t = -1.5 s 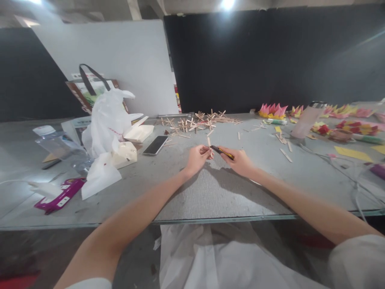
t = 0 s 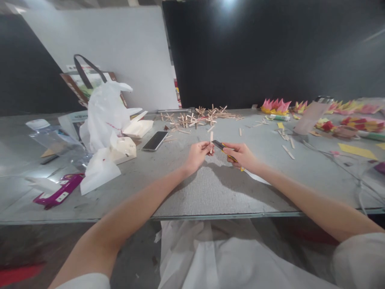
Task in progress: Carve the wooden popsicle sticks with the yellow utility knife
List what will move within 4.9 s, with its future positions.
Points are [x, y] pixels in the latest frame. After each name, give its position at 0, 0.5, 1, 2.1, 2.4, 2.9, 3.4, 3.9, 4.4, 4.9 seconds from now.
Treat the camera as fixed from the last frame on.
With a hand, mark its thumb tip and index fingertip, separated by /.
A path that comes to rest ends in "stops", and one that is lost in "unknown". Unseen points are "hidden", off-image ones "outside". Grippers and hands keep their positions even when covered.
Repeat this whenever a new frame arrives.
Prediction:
yellow and black utility knife: [227, 153] [227, 151] [226, 150] [226, 150] [226, 151] [227, 152] [227, 152] [228, 152] [229, 146] [231, 145]
wooden popsicle stick: [212, 141] [211, 139] [210, 137] [210, 136] [211, 137] [211, 138] [211, 138] [211, 139] [203, 137] [214, 137]
left hand: [216, 143]/[214, 150] [215, 140]/[214, 148] [213, 138]/[213, 147] [213, 137]/[212, 148] [213, 138]/[212, 147] [212, 138]/[212, 147] [213, 139]/[212, 147] [213, 138]/[211, 147] [206, 138]/[207, 146] [216, 144]/[218, 144]

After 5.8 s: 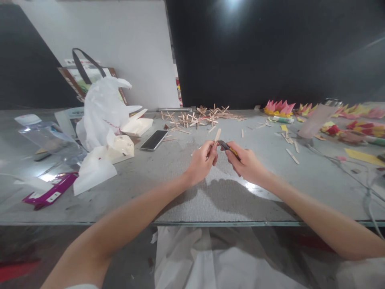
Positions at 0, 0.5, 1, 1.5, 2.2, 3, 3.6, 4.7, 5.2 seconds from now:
yellow and black utility knife: [231, 151] [231, 151] [231, 152] [231, 153] [231, 156] [231, 158] [239, 155] [237, 145] [231, 148]
wooden popsicle stick: [217, 140] [216, 139] [216, 141] [215, 141] [216, 142] [216, 144] [217, 145] [221, 152] [215, 155]
left hand: [217, 146]/[220, 150] [218, 146]/[219, 151] [216, 147]/[217, 154] [218, 145]/[218, 152] [217, 147]/[216, 155] [216, 149]/[216, 157] [217, 149]/[218, 156] [220, 153]/[222, 159] [214, 139]/[214, 151]

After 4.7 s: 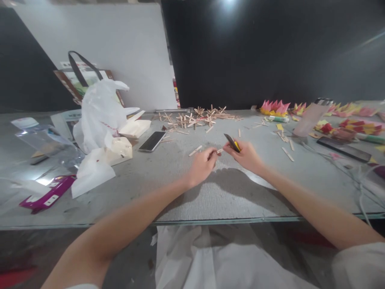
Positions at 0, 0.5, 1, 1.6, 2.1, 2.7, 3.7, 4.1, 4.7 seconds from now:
yellow and black utility knife: [234, 144] [228, 147] [224, 155] [222, 160] [222, 162] [222, 162] [224, 159] stops
wooden popsicle stick: [218, 152] [213, 155] [209, 152] [210, 156] [210, 157] [210, 157] [212, 152] stops
left hand: [217, 153]/[219, 158] [211, 139]/[212, 150] [208, 137]/[208, 149] [210, 143]/[208, 154] [210, 143]/[210, 155] [213, 147]/[211, 157] [217, 154]/[217, 153] [214, 160]/[217, 151] [213, 161]/[218, 151]
right hand: [224, 147]/[226, 151] [221, 150]/[220, 150] [220, 157]/[214, 157] [219, 160]/[215, 158] [218, 162]/[215, 162] [218, 163]/[214, 163] [221, 161]/[217, 161] stops

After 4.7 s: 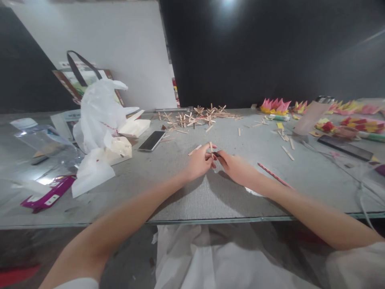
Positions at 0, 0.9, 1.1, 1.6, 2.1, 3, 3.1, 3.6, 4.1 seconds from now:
yellow and black utility knife: [224, 159] [231, 164] [233, 163] [231, 162] [230, 162] stops
left hand: [212, 160]/[217, 150] [219, 155]/[216, 146] [220, 154]/[216, 144] [221, 151]/[212, 141] [219, 152]/[213, 143] [220, 151]/[212, 143] [220, 151]/[212, 143] [218, 151]/[207, 131] [221, 156]/[214, 138]
right hand: [221, 162]/[217, 160] [220, 154]/[221, 159] [220, 153]/[222, 158] [220, 153]/[220, 158] [219, 154]/[219, 158] [217, 152]/[219, 158] [218, 152]/[219, 158] [218, 151]/[220, 157] [216, 153]/[219, 159]

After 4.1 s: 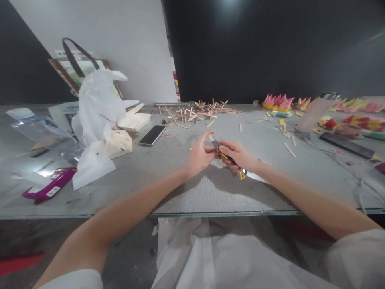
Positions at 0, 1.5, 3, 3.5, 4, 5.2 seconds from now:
yellow and black utility knife: [229, 157] [231, 158] [226, 148] [239, 134] [234, 142] [230, 153]
wooden popsicle stick: [212, 142] [212, 141] [218, 146] [220, 145] [214, 143] [217, 142]
left hand: [222, 151]/[215, 133] [220, 148]/[211, 130] [222, 155]/[218, 139] [221, 152]/[221, 149] [220, 142]/[219, 139] [221, 151]/[220, 134]
right hand: [217, 148]/[220, 154] [220, 148]/[222, 153] [219, 149]/[219, 147] [233, 136]/[232, 135] [222, 145]/[227, 151] [222, 148]/[226, 156]

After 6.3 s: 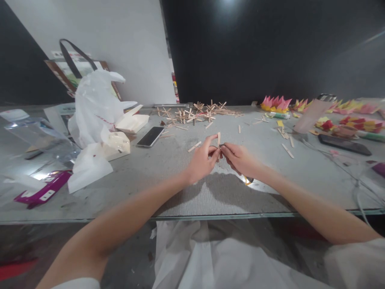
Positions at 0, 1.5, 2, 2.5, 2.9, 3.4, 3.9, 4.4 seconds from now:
yellow and black utility knife: [233, 161] [236, 163] [239, 164] [239, 163] [240, 163] [243, 149] [243, 151] [237, 163]
left hand: [222, 149]/[220, 138] [224, 142]/[220, 155] [224, 142]/[220, 154] [224, 143]/[220, 154] [215, 142]/[213, 153] [217, 142]/[210, 155] [224, 147]/[218, 162] [215, 144]/[212, 160]
right hand: [222, 147]/[224, 158] [223, 143]/[228, 156] [224, 143]/[228, 156] [223, 142]/[229, 155] [220, 147]/[229, 157] [226, 143]/[223, 132] [225, 141]/[231, 145] [226, 143]/[229, 156]

